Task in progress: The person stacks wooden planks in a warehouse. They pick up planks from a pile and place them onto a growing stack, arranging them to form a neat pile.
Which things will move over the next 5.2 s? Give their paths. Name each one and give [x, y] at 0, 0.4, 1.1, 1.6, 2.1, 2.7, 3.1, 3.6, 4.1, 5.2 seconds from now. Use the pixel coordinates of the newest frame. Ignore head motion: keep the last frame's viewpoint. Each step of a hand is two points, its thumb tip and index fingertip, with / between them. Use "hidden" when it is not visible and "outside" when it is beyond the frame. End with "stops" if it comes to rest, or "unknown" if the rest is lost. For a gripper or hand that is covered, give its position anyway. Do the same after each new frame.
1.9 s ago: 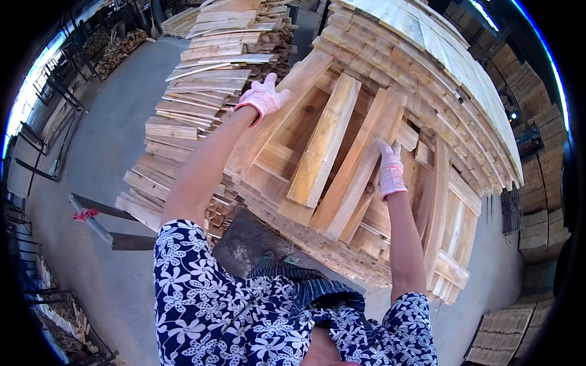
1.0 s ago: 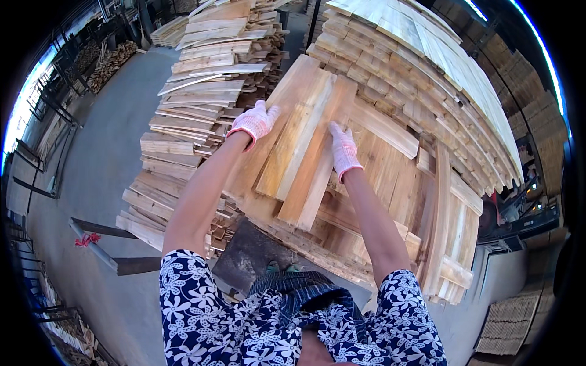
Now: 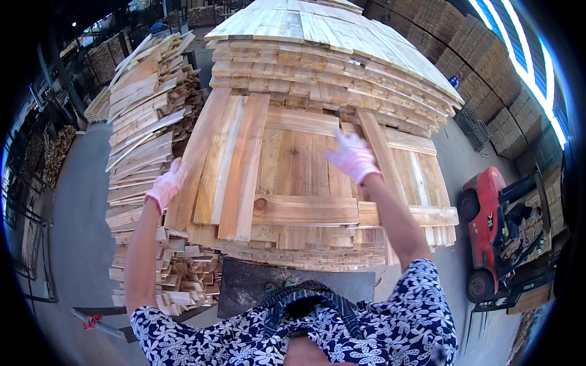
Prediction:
pinkish-brown wooden planks: [385, 165] [379, 179] [292, 171] [307, 169] hidden hidden hidden hidden hidden [270, 170]
bundle of tan wooden planks: hidden hidden hidden hidden [119, 260] [136, 266] [138, 268] [150, 276] [153, 279] [149, 180]
orange-brown wooden plank: hidden hidden hidden hidden hidden [140, 255] [142, 257] [148, 263] [148, 269] [164, 169]
left hand: [187, 168]/[178, 155] [188, 172]/[174, 161] [205, 167]/[189, 156] [203, 190]/[195, 175] [176, 204]/[182, 195] [160, 263]/[155, 285] [162, 267]/[155, 285] [175, 284]/[167, 301] [175, 291]/[181, 304] [125, 267]/[127, 217]
right hand: [327, 155]/[342, 132] [365, 173]/[379, 150] [292, 151]/[311, 136] [296, 140]/[313, 131] [150, 162]/[148, 153] [166, 247]/[179, 257] [172, 257]/[181, 264] [181, 269]/[189, 268] [178, 277]/[186, 281] [146, 217]/[176, 183]

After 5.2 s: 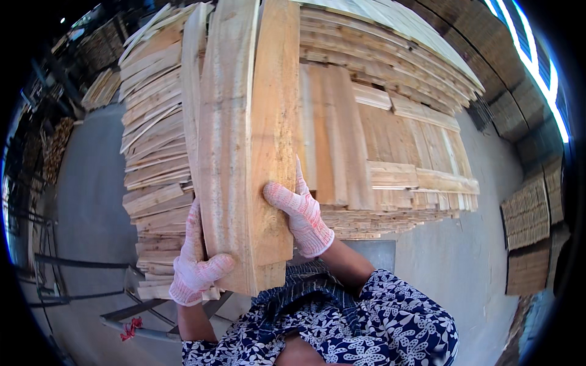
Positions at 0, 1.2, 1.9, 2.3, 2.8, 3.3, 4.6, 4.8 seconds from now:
bundle of tan wooden planks: [245, 146] [401, 152] [359, 151] stops
orange-brown wooden plank: [276, 133] [445, 155] [408, 150] [382, 138] [383, 132] stops
pale wooden plank: hidden [436, 170] [445, 163] [445, 163] [437, 163] [395, 141] hidden hidden
left hand: [226, 261]/[199, 197] [410, 151]/[391, 123] [370, 142]/[355, 126] [234, 139]/[230, 132] [241, 109]/[224, 116] [254, 102]/[238, 110] [193, 294]/[204, 307] [193, 291]/[204, 305]
right hand: [264, 190]/[272, 150] [432, 156]/[443, 139] [394, 149]/[403, 134] [371, 131]/[379, 122] [427, 156]/[438, 142] [390, 126]/[398, 119] [204, 285]/[200, 268] [201, 286]/[200, 267]

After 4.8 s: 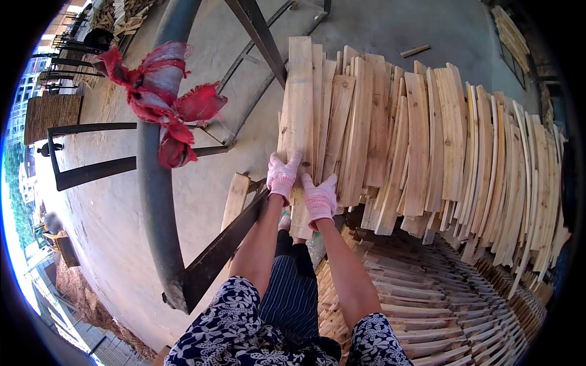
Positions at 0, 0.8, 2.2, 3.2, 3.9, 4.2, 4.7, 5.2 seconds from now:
bundle of pale wooden planks: [304, 119] [323, 161] [432, 344] outside outside outside outside outside
left hand: [299, 152]/[272, 154] [326, 199]/[324, 194] [468, 326]/[454, 280] outside outside outside outside outside
right hand: [306, 176]/[334, 176] [343, 220]/[364, 202] outside/[484, 305] outside outside outside outside outside

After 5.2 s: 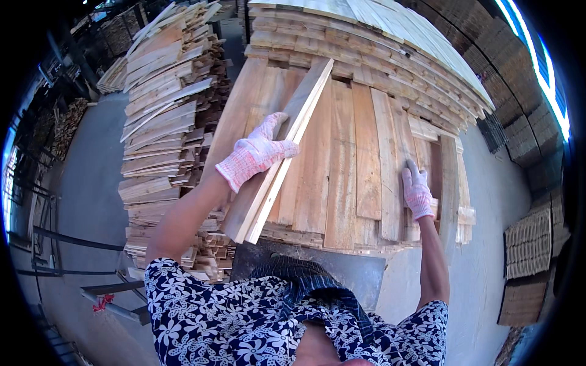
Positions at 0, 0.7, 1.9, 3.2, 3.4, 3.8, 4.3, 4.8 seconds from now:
bundle of pale wooden planks: [279, 151] [216, 129] [255, 263] [310, 269] [328, 259] [283, 178] [269, 173] hidden
grey-brown wooden plank: [408, 165] [407, 174] [403, 177] [403, 177] [403, 177] hidden hidden hidden
light beige wooden plank: [449, 192] [449, 192] [313, 132] [319, 86] stops
left hand: [292, 152]/[280, 117] [214, 126]/[212, 115] [253, 245]/[228, 231] [291, 243]/[279, 236] [279, 221]/[271, 203] [287, 236]/[274, 222] [245, 257]/[247, 257] [191, 266]/[186, 277]
right hand: [407, 172]/[412, 162] [405, 173]/[416, 164] [347, 153]/[340, 120] [312, 141]/[297, 115] [356, 251]/[313, 200] [349, 185]/[329, 153] [351, 190]/[329, 164] [200, 238]/[201, 237]

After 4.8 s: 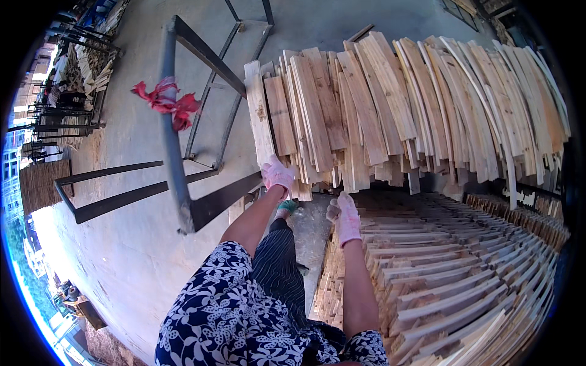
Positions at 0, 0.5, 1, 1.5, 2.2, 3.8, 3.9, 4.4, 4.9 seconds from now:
large bundle of mixed wooden planks: [307, 114] [298, 111] [299, 114] [300, 151] [305, 156] outside outside outside outside
pair of wide pale planks: [260, 114] [259, 111] [287, 109] [282, 157] [288, 154] hidden outside outside outside
dark brown wooden plank: hidden [327, 98] [327, 98] [333, 140] [335, 134] outside outside outside outside
left hand: [292, 171]/[273, 159] [281, 163]/[258, 152] [298, 135]/[269, 137] [287, 183]/[287, 183] [291, 183]/[299, 186] outside/[413, 360] outside outside outside
right hand: [340, 198]/[341, 193] [329, 157]/[329, 159] [326, 160]/[324, 163] [331, 214]/[319, 212] [342, 188]/[341, 192] outside outside outside outside

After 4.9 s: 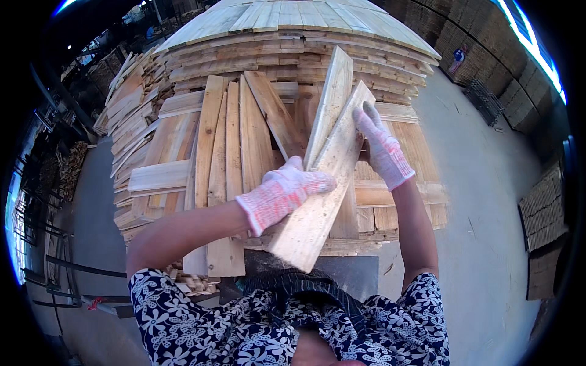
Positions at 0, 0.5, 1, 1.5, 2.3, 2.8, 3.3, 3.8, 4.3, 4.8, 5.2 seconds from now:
large bundle of mixed wooden planks: [233, 156] [233, 156] [233, 156] [233, 156] [226, 177] [180, 173] [190, 176] [194, 161] [204, 151] [282, 153] [423, 162]
pair of wide pale planks: [328, 169] [361, 176] [401, 160] [371, 167] [327, 158] [327, 158] [361, 173] [375, 168] stops
pair of broad tan planks: hidden hidden hidden hidden [237, 170] [231, 173] [231, 173] [226, 176] [255, 190] [429, 180] [429, 185]
left hand: [334, 186]/[312, 177] [372, 211]/[352, 201] [374, 196]/[376, 184] [311, 151]/[314, 129] [239, 114]/[238, 115] [198, 119]/[188, 114] [220, 146]/[200, 129] [223, 120]/[206, 103] [220, 118]/[208, 102] [298, 121]/[281, 94] [430, 126]/[407, 108]
right hand: [354, 119]/[366, 109] [345, 160]/[355, 128] [387, 147]/[395, 121] [359, 137]/[367, 123] [255, 128]/[282, 108] [393, 150]/[406, 131] [358, 138]/[364, 119] [226, 141]/[248, 115] [237, 147]/[253, 119] [411, 155]/[424, 139] [412, 132]/[405, 132]

